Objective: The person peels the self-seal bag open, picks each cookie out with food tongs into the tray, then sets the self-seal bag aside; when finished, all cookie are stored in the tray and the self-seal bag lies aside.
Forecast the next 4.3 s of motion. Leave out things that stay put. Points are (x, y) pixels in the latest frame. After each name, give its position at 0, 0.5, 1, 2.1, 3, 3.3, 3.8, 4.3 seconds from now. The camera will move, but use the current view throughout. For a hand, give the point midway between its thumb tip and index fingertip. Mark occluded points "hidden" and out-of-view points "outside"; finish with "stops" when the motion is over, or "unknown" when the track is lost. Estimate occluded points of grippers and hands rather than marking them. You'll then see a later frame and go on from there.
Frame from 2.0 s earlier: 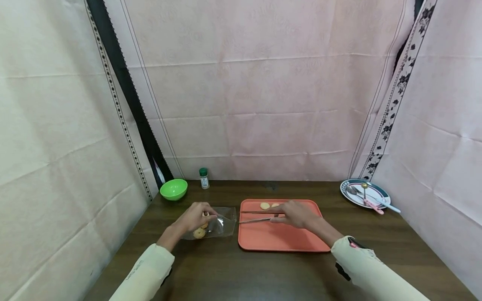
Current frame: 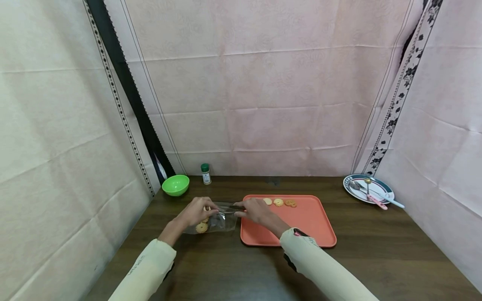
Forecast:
metal food tongs: (235, 210) (239, 209) (249, 214) (284, 209) (318, 214) (321, 215) (322, 217) (308, 212)
small round cookie: hidden hidden (220, 214) (254, 207) (289, 210) (291, 211) stops
right hand: (233, 210) (237, 212) (246, 214) (285, 210) (320, 215) (323, 216) (325, 218) (311, 213)

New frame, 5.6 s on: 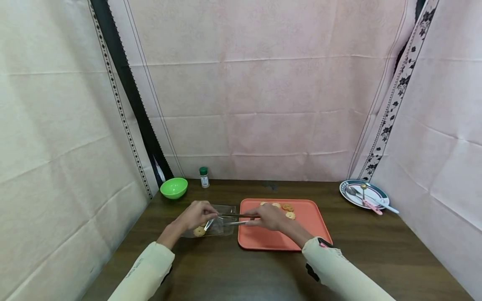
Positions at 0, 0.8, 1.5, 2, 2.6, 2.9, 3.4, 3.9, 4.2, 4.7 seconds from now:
metal food tongs: (244, 219) (234, 219) (238, 218) (248, 218) (276, 214) (290, 215) (307, 216) stops
small round cookie: (203, 224) (203, 224) (209, 222) (220, 221) (246, 213) (261, 213) (278, 213) stops
right hand: (242, 220) (229, 219) (236, 220) (249, 219) (277, 215) (292, 216) (309, 216) stops

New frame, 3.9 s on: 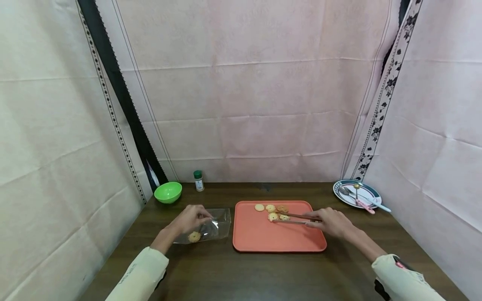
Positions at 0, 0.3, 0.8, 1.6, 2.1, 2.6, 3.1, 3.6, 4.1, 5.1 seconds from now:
metal food tongs: (301, 219) (301, 220) (301, 219) (277, 216) (257, 219) (242, 224) (233, 226) (226, 227) stops
right hand: (303, 220) (302, 220) (302, 220) (278, 218) (257, 221) (241, 225) (231, 226) (224, 227) (220, 228) (224, 226)

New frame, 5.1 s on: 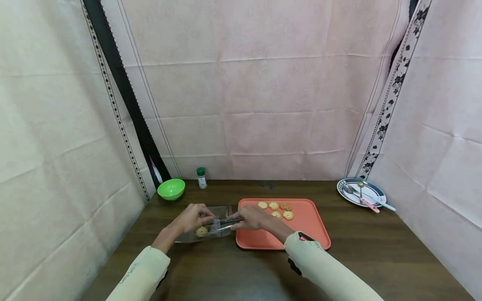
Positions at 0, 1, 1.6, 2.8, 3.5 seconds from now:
metal food tongs: (230, 223) (266, 213) (286, 214) (296, 205) (336, 206)
small round cookie: (202, 231) (240, 216) (260, 214) (264, 214) (264, 214)
right hand: (227, 224) (268, 213) (285, 214) (297, 205) (338, 207)

